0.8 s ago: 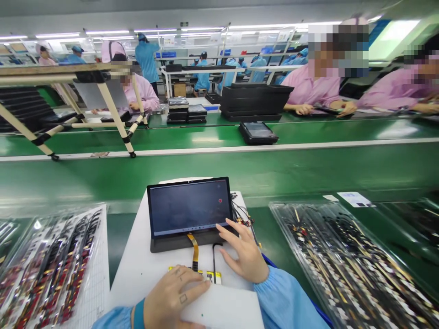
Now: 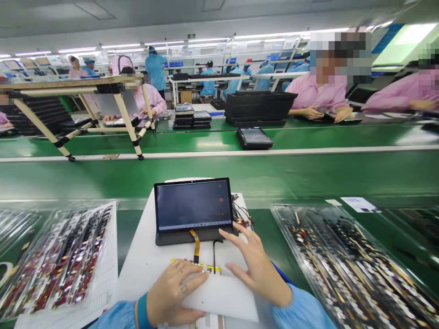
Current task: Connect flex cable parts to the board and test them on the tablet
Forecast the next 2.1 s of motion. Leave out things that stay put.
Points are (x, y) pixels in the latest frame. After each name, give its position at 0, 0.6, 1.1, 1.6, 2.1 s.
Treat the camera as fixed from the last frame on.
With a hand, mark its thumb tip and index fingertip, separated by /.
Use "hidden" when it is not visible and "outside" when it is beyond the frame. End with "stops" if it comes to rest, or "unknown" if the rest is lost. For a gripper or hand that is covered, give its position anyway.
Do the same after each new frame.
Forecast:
white foam pad: (218, 296) (222, 301) (221, 303) stops
left hand: (205, 314)/(210, 274) (205, 320)/(210, 277) (206, 322)/(210, 279) (209, 327)/(212, 282) (207, 323)/(211, 281)
right hand: (225, 263)/(222, 235) (227, 240)/(219, 225) (236, 248)/(228, 232) (224, 251)/(220, 236) (229, 246)/(222, 234)

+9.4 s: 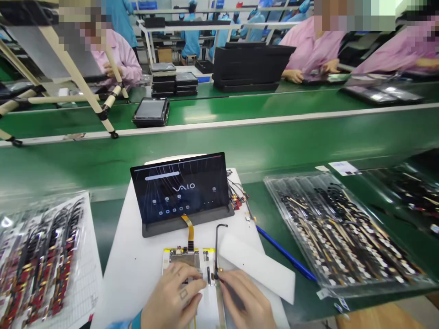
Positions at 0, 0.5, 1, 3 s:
white foam pad: (257, 267) (257, 267) (257, 267) (221, 269)
black flex cable: (217, 251) (213, 251) (211, 250) (210, 237)
left hand: (198, 287)/(208, 286) (196, 288)/(207, 286) (198, 287)/(217, 277) (201, 270)/(211, 256)
right hand: (225, 284)/(216, 278) (224, 281)/(215, 275) (223, 280)/(213, 275) (240, 254)/(233, 229)

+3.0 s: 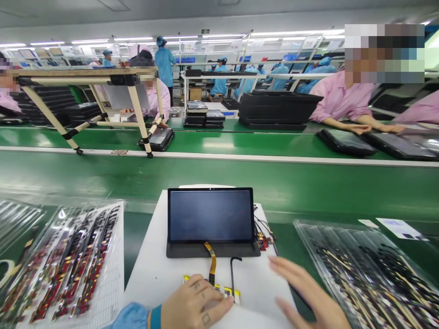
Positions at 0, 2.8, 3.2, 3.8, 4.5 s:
white foam pad: (244, 319) hidden hidden (252, 327) (228, 324)
black flex cable: (232, 276) (232, 276) (232, 276) (234, 277) (243, 286)
right hand: (268, 306)/(260, 272) (240, 216)/(244, 198) (252, 241)/(246, 232) (245, 259)/(241, 260) (266, 289)/(257, 274)

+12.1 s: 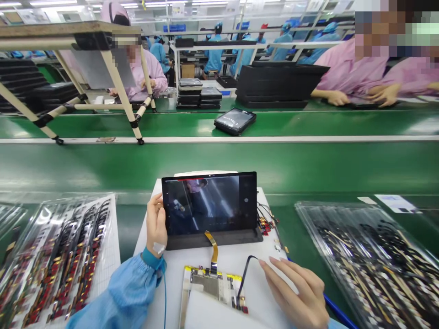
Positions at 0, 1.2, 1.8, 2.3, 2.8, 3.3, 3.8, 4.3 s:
white foam pad: (214, 313) (216, 297) (232, 293) (219, 289) (217, 291) (227, 298) (241, 309) (242, 307)
black flex cable: (244, 276) (238, 271) stops
left hand: (162, 205)/(161, 193) (221, 306)/(230, 298) (218, 307)/(229, 286) (224, 298)/(233, 290) (224, 300)/(231, 291) (225, 310)/(234, 297) (226, 324)/(235, 300) outside/(234, 293)
right hand: (266, 265)/(260, 260) (253, 253)/(244, 246) (241, 206)/(249, 186) (244, 209)/(255, 190) (238, 211)/(247, 190) (244, 235)/(244, 217) (245, 231)/(239, 218) (250, 232)/(243, 220)

